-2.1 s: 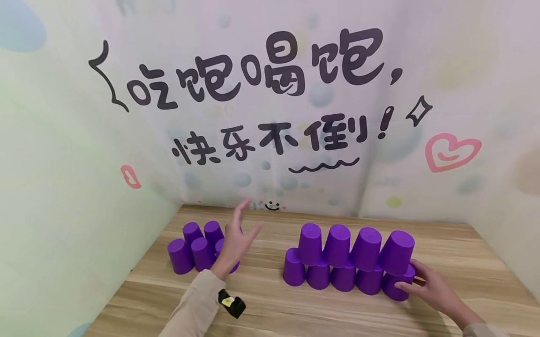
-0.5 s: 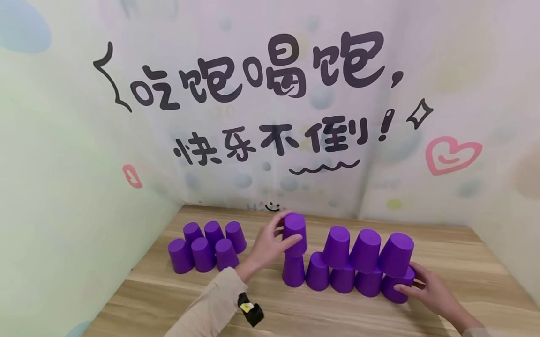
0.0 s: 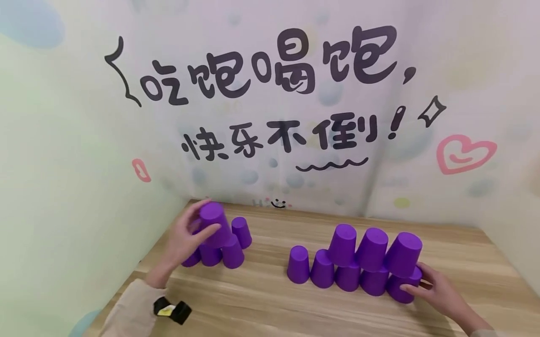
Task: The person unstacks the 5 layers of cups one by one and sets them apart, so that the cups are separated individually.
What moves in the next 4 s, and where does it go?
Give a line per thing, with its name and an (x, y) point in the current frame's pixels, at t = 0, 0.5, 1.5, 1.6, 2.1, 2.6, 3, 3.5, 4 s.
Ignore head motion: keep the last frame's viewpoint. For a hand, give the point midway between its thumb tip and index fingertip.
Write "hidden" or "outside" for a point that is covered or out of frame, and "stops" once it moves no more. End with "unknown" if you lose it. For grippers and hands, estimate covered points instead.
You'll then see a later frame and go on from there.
purple plastic cup: (215, 225) (169, 257) (172, 269) stops
left hand: (214, 214) (166, 246) (169, 258) (168, 257) (192, 223) (280, 215) (337, 216) (348, 235) (340, 226)

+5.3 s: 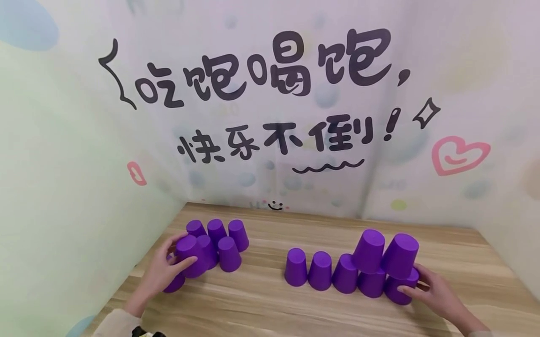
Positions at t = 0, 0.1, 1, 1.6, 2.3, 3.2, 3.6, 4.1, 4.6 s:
purple plastic cup: (191, 256) (190, 262) (195, 270) stops
purple plastic cup: (369, 251) (369, 251) (369, 251) (369, 251) (369, 251) (371, 251) (370, 251) (350, 233) (288, 227)
left hand: (192, 245) (191, 249) (191, 261) (195, 238) (297, 235) (379, 235) (375, 240) (356, 224) (292, 218)

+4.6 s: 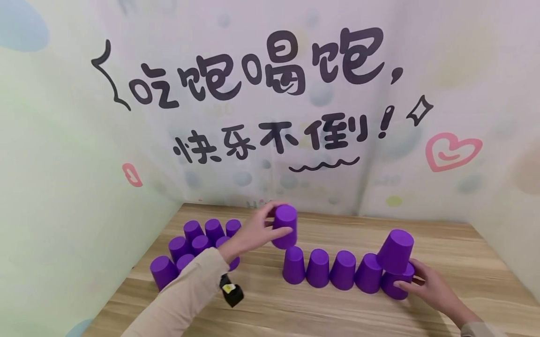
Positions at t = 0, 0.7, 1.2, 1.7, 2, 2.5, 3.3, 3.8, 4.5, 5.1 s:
purple plastic cup: (285, 226) (222, 267) (219, 275) (215, 273) stops
purple plastic cup: (396, 251) (396, 251) (396, 251) (396, 251) (396, 251) (396, 251) (396, 251) (397, 252) (396, 250) (318, 215)
left hand: (288, 216) (227, 256) (220, 264) (212, 262) (214, 256) (251, 221) (388, 229) (403, 241) (401, 239) (322, 205)

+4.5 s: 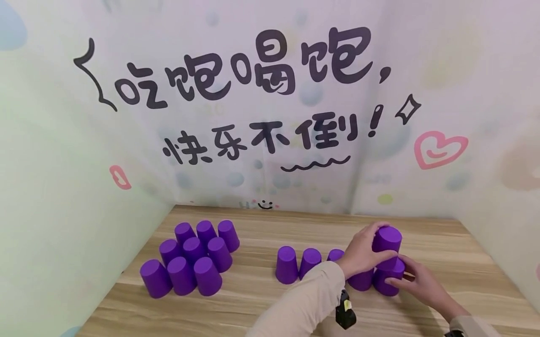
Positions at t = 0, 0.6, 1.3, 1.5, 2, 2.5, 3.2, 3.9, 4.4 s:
purple plastic cup: (386, 247) (310, 214) (254, 236) (253, 239) (252, 238) stops
left hand: (391, 237) (314, 205) (254, 227) (253, 231) (250, 229) (246, 228) (259, 207) (288, 254) (285, 254)

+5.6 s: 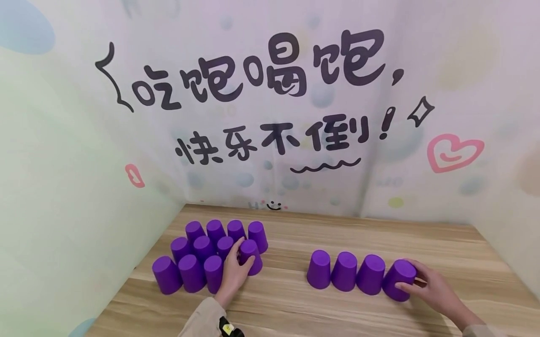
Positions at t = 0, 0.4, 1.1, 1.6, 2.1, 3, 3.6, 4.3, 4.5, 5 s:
purple plastic cup: (319, 269) (319, 269) (319, 269) (319, 269) (318, 270) (258, 271) (242, 280) stops
left hand: (248, 247) (252, 224) (320, 240) (324, 258) (324, 261) (264, 260) (245, 268) (245, 254) (259, 241) (333, 246)

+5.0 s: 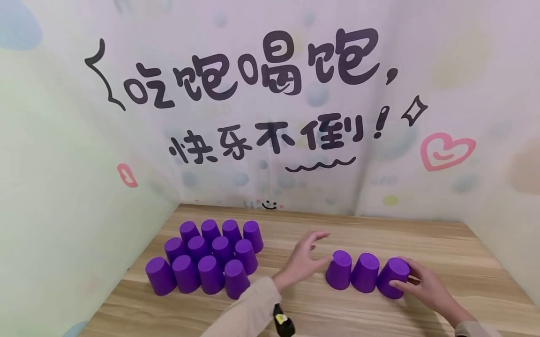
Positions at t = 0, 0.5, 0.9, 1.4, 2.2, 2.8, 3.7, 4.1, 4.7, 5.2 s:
purple plastic cup: (339, 270) (339, 269) (330, 261) (285, 234) (273, 240) stops
purple plastic cup: (364, 272) (364, 272) (364, 272) (364, 272) (364, 272) (364, 272) (368, 273) (367, 274) (331, 248) (288, 253)
left hand: (328, 245) (343, 257) (331, 250) (288, 225) (272, 230) (297, 213) (372, 260) (371, 262) (337, 238) (295, 243)

